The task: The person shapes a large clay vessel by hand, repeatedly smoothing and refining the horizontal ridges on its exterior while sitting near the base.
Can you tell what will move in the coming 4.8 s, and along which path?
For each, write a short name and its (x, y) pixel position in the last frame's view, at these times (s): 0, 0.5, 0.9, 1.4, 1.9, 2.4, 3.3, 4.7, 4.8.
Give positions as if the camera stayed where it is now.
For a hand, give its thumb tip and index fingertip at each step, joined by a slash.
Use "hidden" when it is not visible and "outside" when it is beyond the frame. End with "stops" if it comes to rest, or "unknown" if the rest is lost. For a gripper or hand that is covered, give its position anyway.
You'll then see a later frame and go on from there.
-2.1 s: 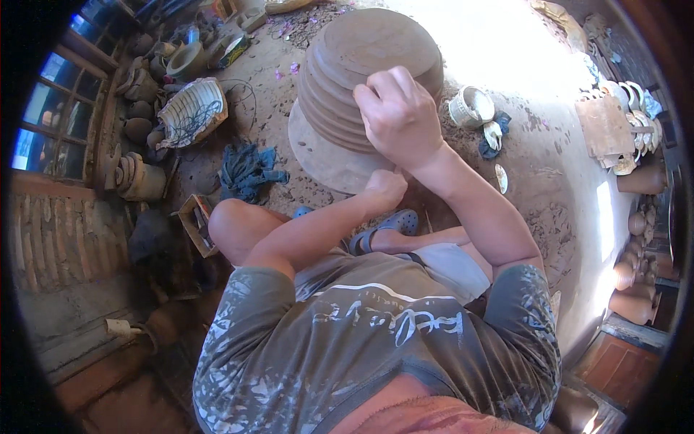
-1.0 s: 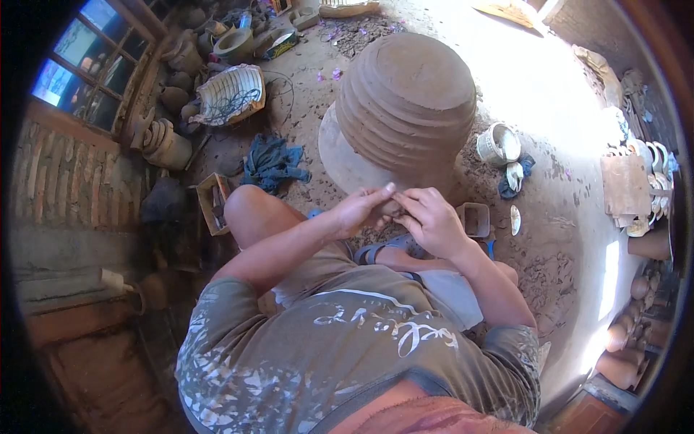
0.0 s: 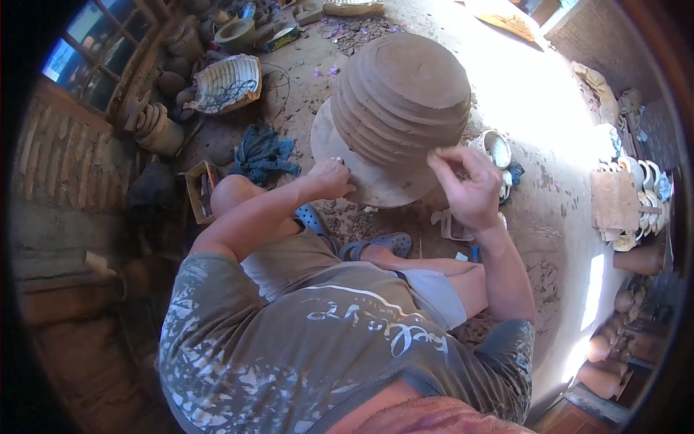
round pottery turntable: (377, 177) (376, 178) (368, 172) (360, 169) (362, 170) (368, 178) (364, 173) (378, 173) (378, 173)
left hand: (351, 192)/(339, 178) (357, 208)/(346, 184) (360, 220)/(357, 203) (374, 232)/(376, 214) (378, 220)/(377, 212) (340, 210)/(340, 203) (354, 214)/(348, 193) (379, 191)/(371, 188) (367, 192)/(356, 183)
right hand: (435, 160)/(438, 154) (410, 109)/(409, 99) (407, 102)/(421, 91) (382, 81)/(400, 65) (387, 70)/(395, 65) (422, 103)/(427, 102) (425, 142)/(458, 112) (416, 201)/(418, 194) (434, 179)/(439, 169)

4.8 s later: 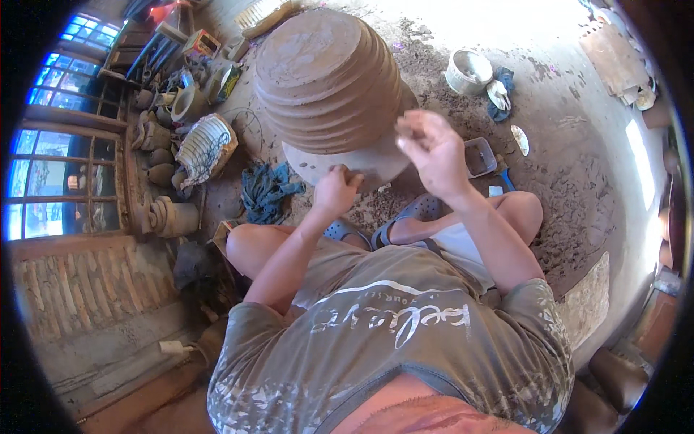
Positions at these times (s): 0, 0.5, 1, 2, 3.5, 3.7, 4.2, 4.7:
large ridged clay vessel: (327, 81) (327, 83) (327, 87) (325, 83) (329, 83) (328, 83) (334, 84) (341, 87)
round pottery turntable: (358, 159) (352, 164) (353, 168) (374, 150) (346, 160) (346, 161) (353, 166) (361, 168)
left hand: (362, 178)/(350, 175) (357, 191)/(331, 177) (315, 186)/(309, 152) (375, 186)/(360, 175) (370, 190)/(350, 183) (374, 187)/(351, 181) (351, 186)/(329, 169) (310, 175)/(303, 148)
right hand: (402, 138)/(402, 125) (362, 104)/(373, 100) (380, 94)/(398, 89) (334, 177)/(331, 139) (360, 125)/(359, 120) (346, 115)/(340, 111) (334, 122)/(328, 118) (356, 119)/(348, 116)

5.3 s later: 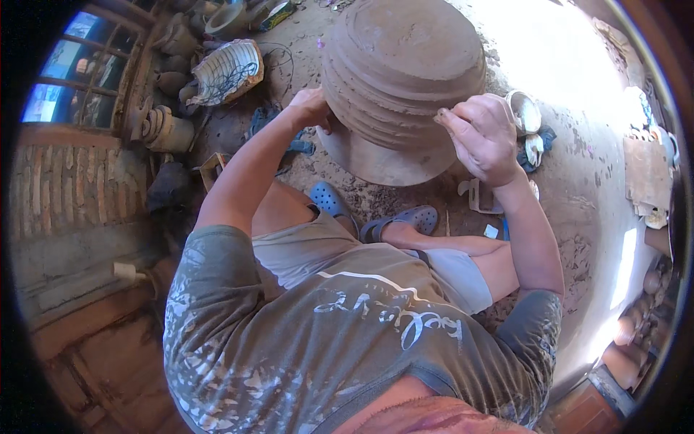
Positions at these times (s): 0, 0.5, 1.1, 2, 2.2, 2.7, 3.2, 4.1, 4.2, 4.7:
large ridged clay vessel: (402, 72) (405, 67) (404, 61) (390, 64) (384, 65) (398, 66) (401, 64) (391, 67) (390, 70) (380, 73)
round pottery turntable: (388, 158) (386, 158) (334, 130) (378, 154) (380, 156) (382, 152) (387, 152) (375, 151) (374, 152) (378, 158)
left hand: (328, 132)/(339, 103) (346, 160)/(338, 140) (409, 180)/(402, 170) (337, 170)/(333, 154) (325, 157)/(326, 142) (359, 165)/(348, 153) (411, 193)/(408, 201) (360, 175)/(343, 148) (355, 173)/(341, 145) (323, 151)/(337, 114)
right hand: (450, 124)/(446, 115) (430, 123)/(426, 114) (349, 135)/(349, 133) (424, 101)/(450, 108) (448, 98)/(469, 105) (430, 175)/(434, 162) (412, 213)/(412, 199) (430, 131)/(439, 124) (425, 128)/(436, 125) (454, 118)/(468, 128)

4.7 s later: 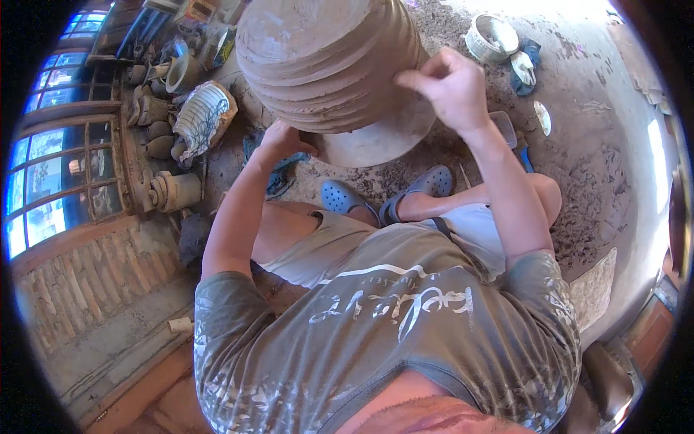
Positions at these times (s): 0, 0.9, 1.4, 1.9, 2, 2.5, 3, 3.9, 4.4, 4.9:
large ridged clay vessel: (329, 60) (324, 50) (329, 48) (329, 48) (329, 48) (338, 47) (342, 44) (351, 48) (341, 53) (334, 51)
round pottery turntable: (367, 139) (388, 112) (366, 128) (366, 128) (366, 128) (366, 126) (355, 127) (370, 136) (368, 136) (348, 136)
left hand: (312, 154)/(311, 114) (374, 154)/(369, 140) (373, 151)/(382, 173) (391, 160)/(401, 183) (398, 158)/(406, 176) (389, 159)/(373, 149) (391, 160)/(371, 149) (308, 140)/(307, 123) (309, 149)/(312, 122) (406, 153)/(393, 143)
right hand: (406, 73)/(428, 76) (365, 142)/(375, 88) (388, 178)/(391, 167) (412, 188)/(407, 176) (414, 181)/(410, 170) (414, 132)/(413, 117) (356, 113)/(347, 107) (371, 112)/(359, 104) (414, 80)/(416, 49) (367, 125)/(386, 69)

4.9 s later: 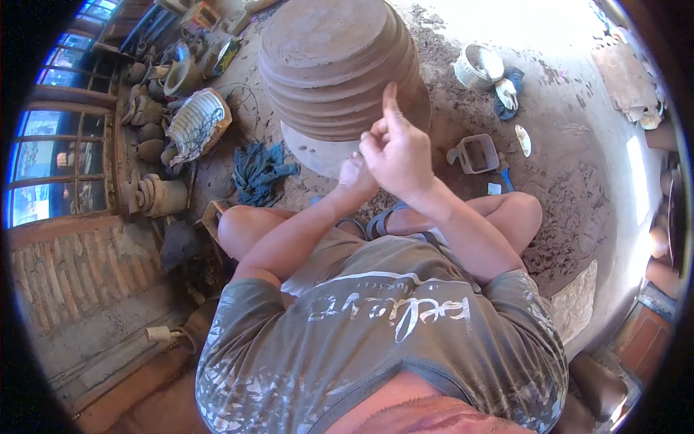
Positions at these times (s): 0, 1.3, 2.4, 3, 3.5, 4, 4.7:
round pottery turntable: (342, 151) (355, 145) (349, 145) (359, 153) (362, 156) (359, 153) (354, 152)
left hand: (396, 170)/(384, 160) (388, 165)/(376, 153) (375, 181)/(358, 171) (309, 167)/(306, 149) (291, 149)/(288, 136) (317, 178)/(307, 163) (396, 187)/(380, 179)
right hand: (368, 135)/(389, 86) (419, 167)/(416, 160) (359, 120)/(356, 113) (376, 121)/(367, 112) (411, 96)/(410, 87) (416, 61)/(418, 66) (408, 70)/(415, 77)

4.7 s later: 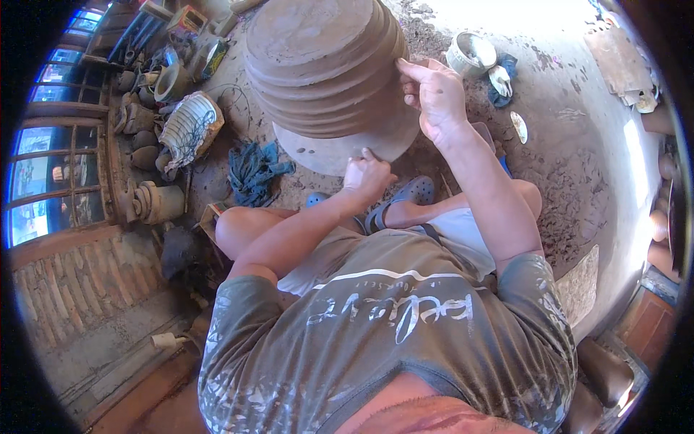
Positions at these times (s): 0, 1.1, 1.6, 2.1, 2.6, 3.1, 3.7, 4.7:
left hand: (392, 179)/(376, 172) (392, 184)/(379, 180) (370, 178)/(347, 169) (349, 171)/(327, 154) (312, 168)/(306, 120) (327, 170)/(310, 151) (418, 185)/(400, 175) (388, 162)/(399, 183)
right hand: (397, 60)/(404, 68) (406, 132)/(405, 133) (401, 110)/(398, 101) (357, 120)/(347, 110) (386, 105)/(380, 99) (402, 67)/(403, 69) (397, 65)/(400, 72) (396, 186)/(397, 174)

